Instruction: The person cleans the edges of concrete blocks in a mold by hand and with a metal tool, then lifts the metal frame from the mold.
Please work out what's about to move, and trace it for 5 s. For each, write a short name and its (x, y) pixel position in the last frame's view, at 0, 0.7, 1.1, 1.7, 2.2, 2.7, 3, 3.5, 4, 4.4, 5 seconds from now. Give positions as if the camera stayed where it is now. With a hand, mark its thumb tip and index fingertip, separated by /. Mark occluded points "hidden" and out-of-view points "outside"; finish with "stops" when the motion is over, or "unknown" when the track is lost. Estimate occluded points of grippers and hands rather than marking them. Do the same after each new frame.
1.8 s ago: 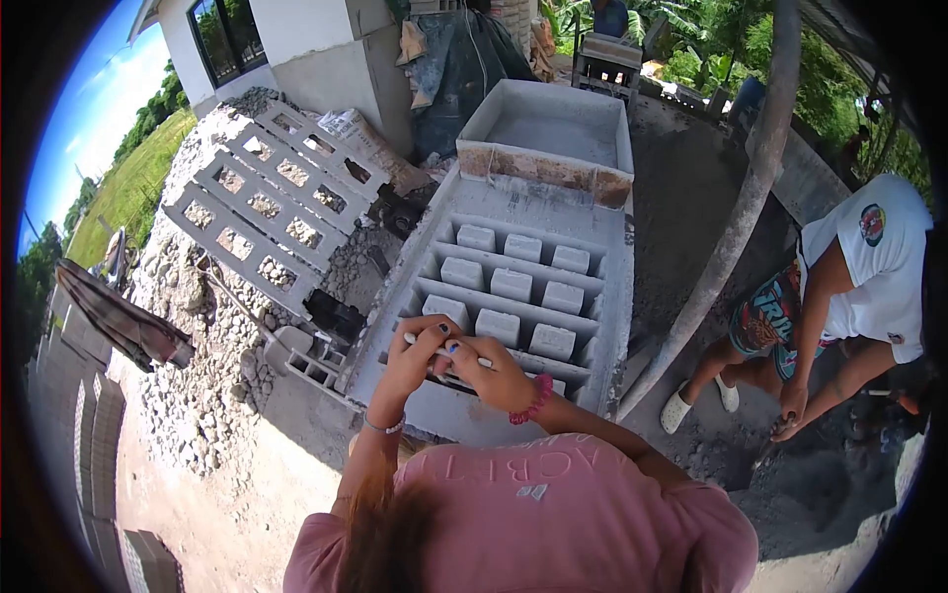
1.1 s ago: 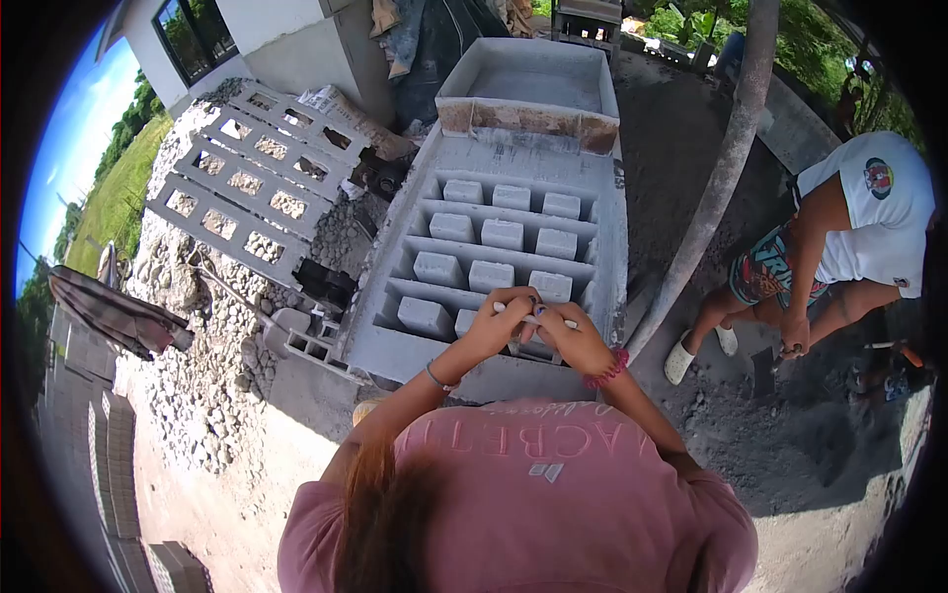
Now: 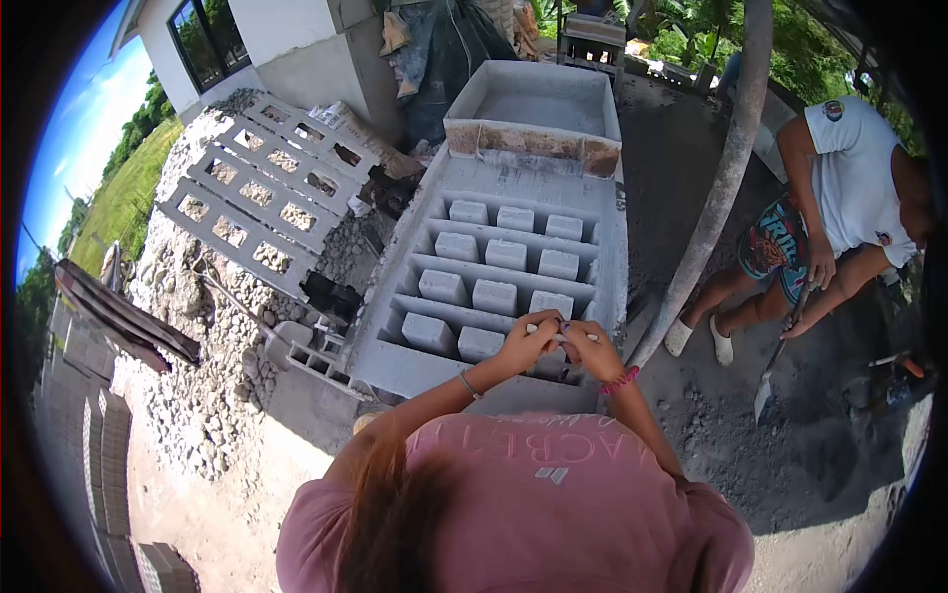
gray metal frame tool with handle: (558, 339) (522, 328) (451, 334) (427, 313) (457, 323) (532, 334) (538, 335) (480, 347) (451, 342) (417, 332) (376, 333)
left hand: (557, 320)/(559, 340) (522, 319)/(519, 339) (448, 318)/(452, 331) (424, 294)/(431, 308) (454, 305)/(466, 319) (531, 315)/(542, 330) (535, 322)/(545, 332) (479, 333)/(487, 340) (447, 327)/(452, 335) (547, 309)/(537, 301) (451, 395)/(446, 384)
right hand: (567, 328)/(562, 351) (531, 318)/(521, 344) (458, 327)/(452, 350) (435, 306)/(430, 329) (465, 314)/(465, 342) (543, 329)/(546, 360) (546, 327)/(543, 353) (491, 335)/(488, 362) (457, 333)/(452, 362) (582, 311)/(563, 277) (472, 373)/(462, 353)

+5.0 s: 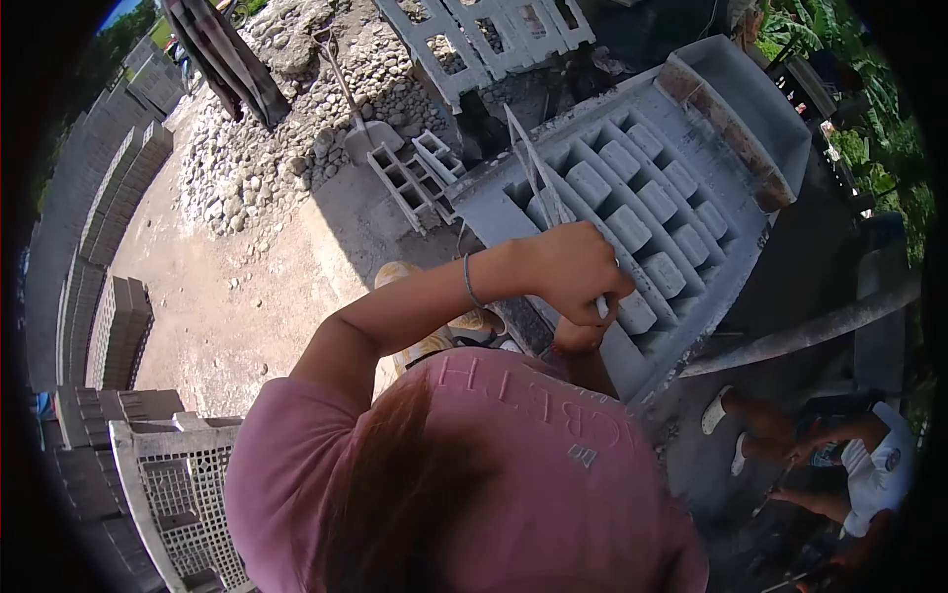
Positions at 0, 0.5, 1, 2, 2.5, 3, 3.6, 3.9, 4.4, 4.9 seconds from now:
gray metal frame tool with handle: (545, 193) (487, 216) (425, 201) (640, 72) (572, 118) (453, 205) (613, 107) (646, 84) (543, 138) (397, 307)
left hand: (599, 306)/(599, 291) (466, 344)/(468, 329) (360, 318)/(368, 307) (635, 108)/(642, 116) (543, 192)/(545, 191) (374, 319)/(392, 312) (616, 175)/(614, 171) (665, 125)/(664, 126) (524, 220)/(528, 218) (313, 422)/(327, 416)
right hand: (599, 289)/(599, 265) (542, 333)/(552, 307) (414, 309)/(424, 286) (635, 118)/(625, 111) (549, 213)/(566, 210) (403, 343)/(422, 324) (603, 184)/(610, 186) (641, 134)/(652, 135) (528, 237)/(531, 225) (370, 398)/(385, 390)

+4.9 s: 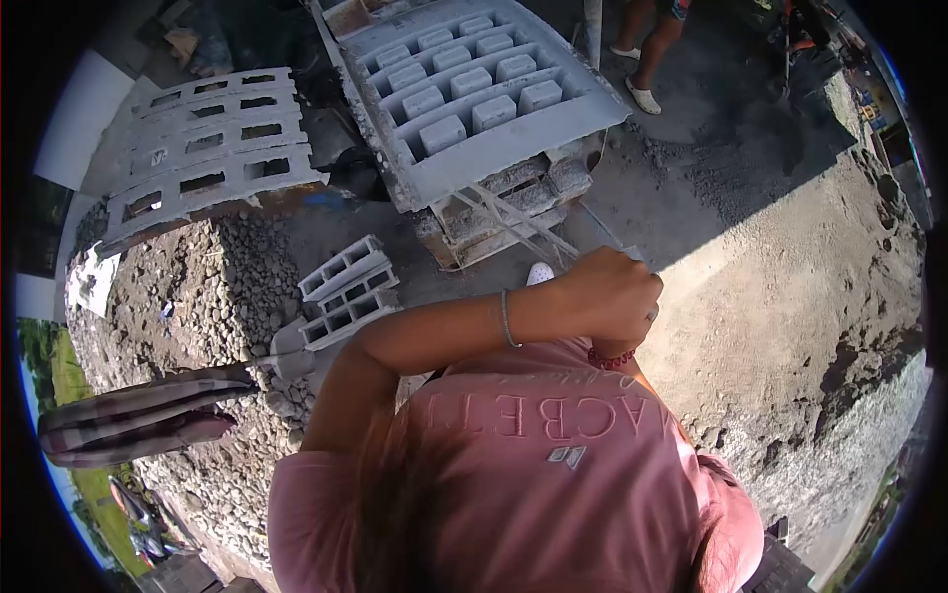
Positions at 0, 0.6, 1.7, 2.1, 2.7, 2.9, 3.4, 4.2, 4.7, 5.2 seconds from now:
gray metal frame tool with handle: (524, 230) (650, 145) (589, 50) (614, 98) outside outside (523, 34) outside outside (520, 7)
left hand: (639, 311)/(632, 299) (695, 229)/(692, 222) (616, 76)/(615, 78) (649, 179)/(649, 171) (536, 3)/(536, 5) outside (572, 67)/(580, 63) outside outside (603, 32)/(606, 19)
right hand: (601, 290)/(593, 279) (666, 220)/(657, 211) (608, 90)/(602, 89) (643, 169)/(638, 166) (538, 18)/(529, 21) (533, 5)/(528, 10) (586, 70)/(577, 81) outside outside (568, 13)/(555, 25)

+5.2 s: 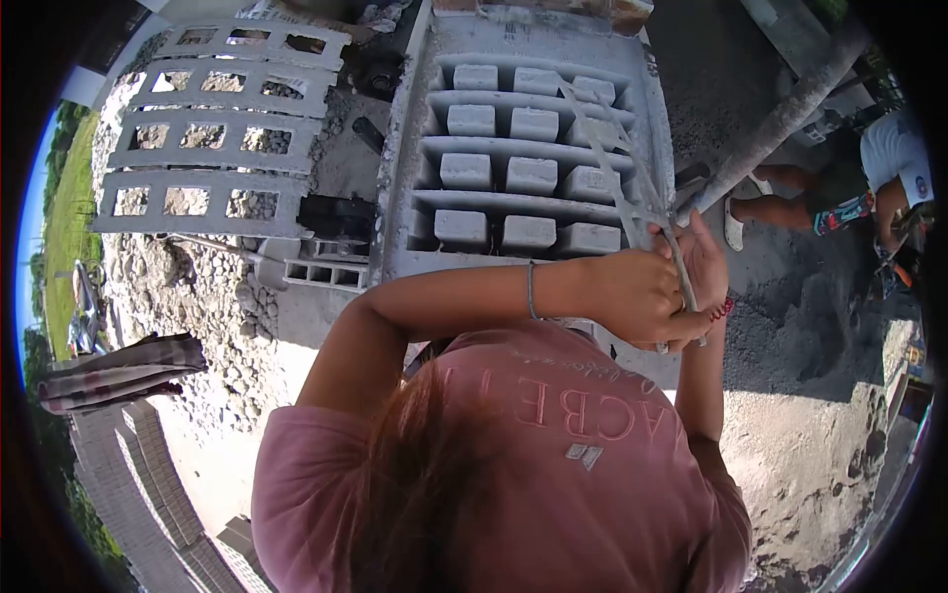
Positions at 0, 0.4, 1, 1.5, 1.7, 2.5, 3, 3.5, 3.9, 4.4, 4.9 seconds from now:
gray metal frame tool with handle: (625, 178) (626, 210) (505, 163) (620, 153) (584, 140) (472, 79) (473, 216) (482, 102) (470, 238) (477, 284) (474, 124)
left hand: (674, 330)/(694, 320) (574, 321)/(606, 323) (383, 249)/(387, 229) (365, 245)/(370, 231) (338, 263)/(341, 249) (329, 279)/(337, 264) (366, 246)/(373, 231) (383, 325)/(380, 305) (386, 381)/(386, 364) (394, 426)/(394, 413) (384, 469)/(380, 458)
right hand: (683, 218)/(653, 224) (656, 247)/(646, 240) (525, 182)/(518, 198) (641, 175)/(630, 180) (601, 144)/(587, 147) (486, 79)/(486, 88) (523, 243)/(529, 246) (498, 92)/(492, 106) (502, 247)/(502, 256) (520, 305)/(517, 308) (489, 133)/(497, 128)

